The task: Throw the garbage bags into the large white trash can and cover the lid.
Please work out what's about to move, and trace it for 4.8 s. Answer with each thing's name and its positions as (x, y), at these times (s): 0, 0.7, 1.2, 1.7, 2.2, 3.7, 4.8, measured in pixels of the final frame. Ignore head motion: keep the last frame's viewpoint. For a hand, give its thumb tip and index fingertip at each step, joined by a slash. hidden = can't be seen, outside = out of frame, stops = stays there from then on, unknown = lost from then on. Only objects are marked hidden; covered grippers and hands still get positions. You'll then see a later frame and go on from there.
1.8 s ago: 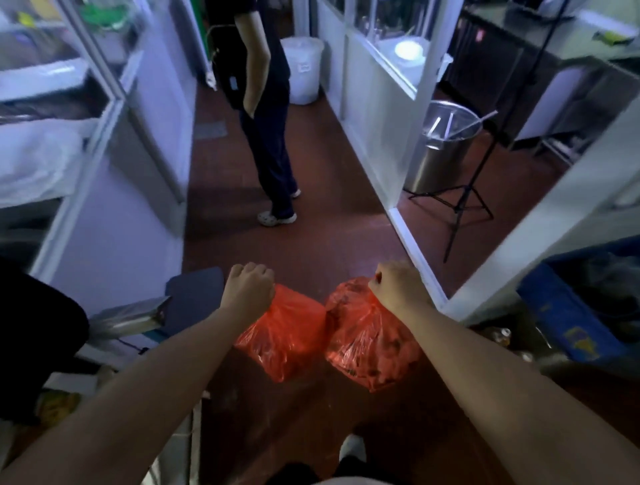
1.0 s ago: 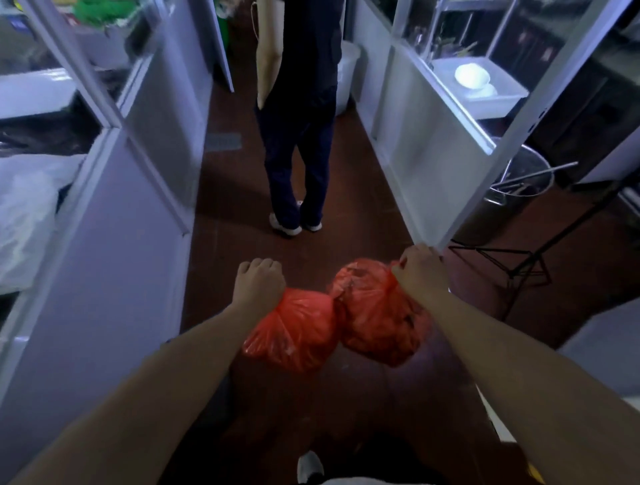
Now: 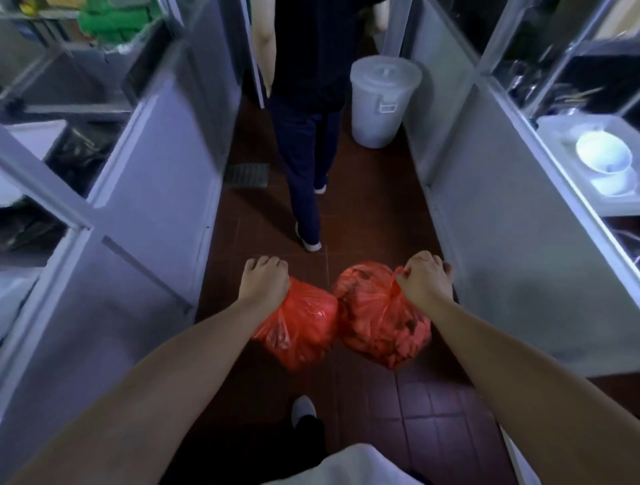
smooth red garbage bag: (299, 324) (304, 166) (291, 106) (295, 71) (318, 45) (346, 113) (352, 100)
red garbage bag with dark scraps: (382, 315) (367, 188) (343, 128) (340, 98) (349, 79) (356, 145) (359, 144)
left hand: (283, 276)/(281, 274) (287, 129)/(285, 131) (281, 72)/(280, 76) (295, 41)/(295, 44) (315, 28)/(317, 31) (344, 107)/(347, 108) (382, 61)/(387, 63)
right hand: (402, 273)/(406, 275) (369, 128)/(371, 131) (349, 78)/(354, 86) (347, 49)/(352, 55) (355, 42)/(360, 46) (355, 128)/(358, 130) (373, 76)/(373, 75)

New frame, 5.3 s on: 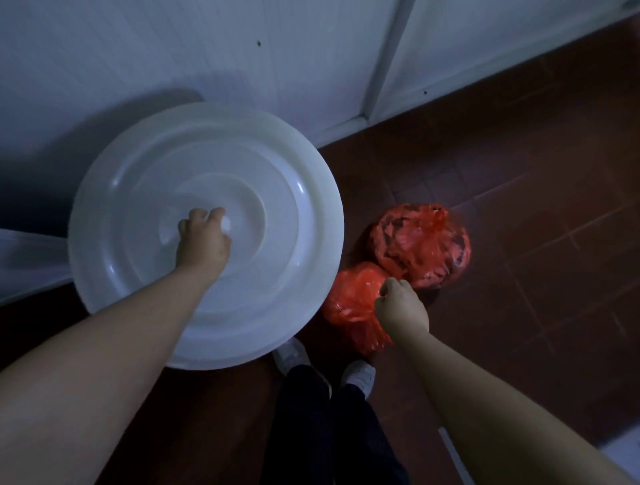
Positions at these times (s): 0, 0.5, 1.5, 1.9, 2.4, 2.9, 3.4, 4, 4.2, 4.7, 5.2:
smooth red garbage bag: (356, 303) (356, 303) (372, 309) (374, 312) (391, 301) (370, 298) (365, 340) (385, 317) (378, 313) (335, 357) (318, 368)
round white trash can lid: (207, 233) (209, 227) (215, 228) (216, 249) (198, 299) (194, 305) (187, 313) (181, 318) (163, 339) (102, 455) (136, 484)
left hand: (224, 240)/(220, 217) (242, 240)/(227, 220) (239, 222)/(216, 220) (236, 240)/(215, 238) (212, 275)/(189, 272) (203, 299)/(181, 291) (181, 313)/(195, 296) (181, 316)/(189, 301) (160, 338)/(173, 320) (88, 466)/(96, 443) outside/(131, 475)
right hand: (386, 299)/(383, 293) (386, 337)/(387, 327) (389, 338)/(389, 328) (400, 317)/(400, 305) (420, 296)/(421, 284) (402, 294)/(406, 283) (398, 327)/(400, 317) (428, 325)/(429, 313) (417, 335)/(417, 325) (351, 372)/(353, 361) (306, 396)/(308, 383)

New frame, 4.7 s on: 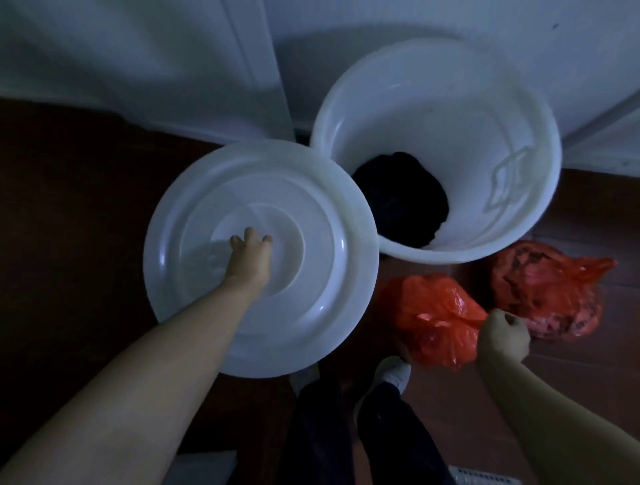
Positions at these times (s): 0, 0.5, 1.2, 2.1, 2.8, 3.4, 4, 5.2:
smooth red garbage bag: (433, 319) (411, 322) (407, 315) (368, 305) (388, 208) (422, 191) stops
red garbage bag with dark scraps: (547, 290) (547, 290) (547, 290) (547, 290) (547, 290) (547, 290) (547, 290) (530, 291)
round white trash can lid: (261, 257) (240, 306) (282, 293) (292, 288) stops
left hand: (257, 255)/(263, 245) (234, 306)/(238, 298) (278, 299)/(283, 288) (312, 287)/(310, 265) (319, 118)/(333, 105) (491, 83)/(486, 96) outside (551, 275)/(548, 262)
right hand: (498, 314)/(492, 312) (422, 319)/(420, 315) (403, 297)/(396, 297) (434, 306)/(417, 317) outside outside/(624, 72) outside (583, 263)/(581, 269)

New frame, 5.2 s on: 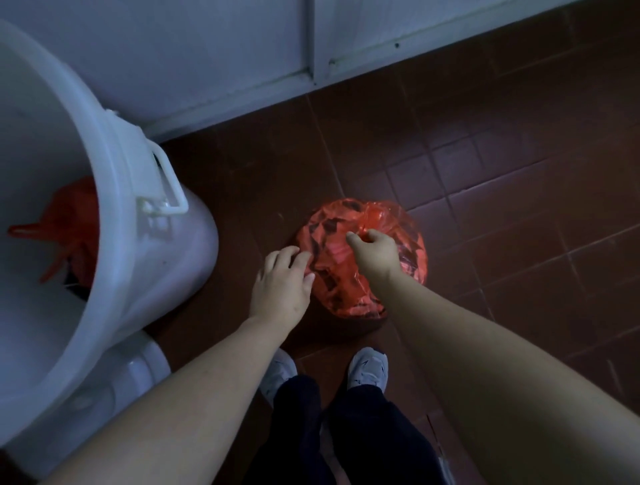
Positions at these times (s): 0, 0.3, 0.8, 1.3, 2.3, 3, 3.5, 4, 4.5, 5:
red garbage bag with dark scraps: (360, 257) (351, 258) (372, 87) outside (45, 255) stops
round white trash can lid: (95, 400) (95, 400) (95, 400) (95, 400) (95, 400) (95, 400) (95, 400) (83, 401) (79, 403) (55, 423)
right hand: (349, 232)/(351, 240) (400, 221)/(392, 241) unknown

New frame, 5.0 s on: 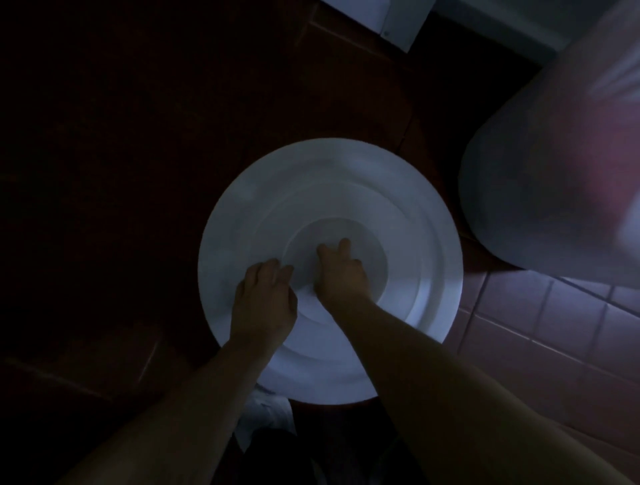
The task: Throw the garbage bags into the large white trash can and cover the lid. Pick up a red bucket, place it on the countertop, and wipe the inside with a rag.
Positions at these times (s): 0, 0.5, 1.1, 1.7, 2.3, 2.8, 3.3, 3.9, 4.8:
round white trash can lid: (330, 270) (287, 242) hidden outside outside outside outside outside hidden
left hand: (285, 290)/(285, 269) (68, 203)/(88, 126) unknown
right hand: (325, 273)/(322, 251) (237, 207)/(229, 112) unknown

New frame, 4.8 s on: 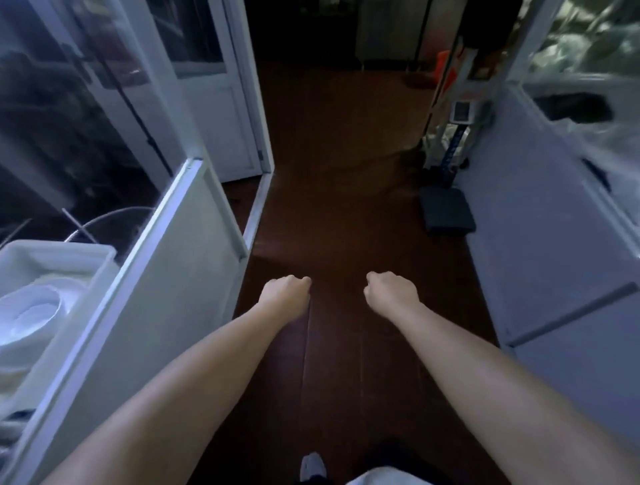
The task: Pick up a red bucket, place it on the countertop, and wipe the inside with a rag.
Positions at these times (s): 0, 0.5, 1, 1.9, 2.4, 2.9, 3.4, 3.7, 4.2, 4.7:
left hand: (303, 289)/(299, 294) (344, 172)/(339, 176) (349, 102)/(347, 108) (367, 34)/(366, 37) (386, 13)/(385, 17) outside/(414, 0) outside outside outside outside
right hand: (372, 284)/(373, 291) (395, 163)/(393, 171) (382, 100)/(382, 103) (394, 39)/(392, 42) (407, 17)/(406, 19) (434, 1)/(433, 4) outside outside outside outside

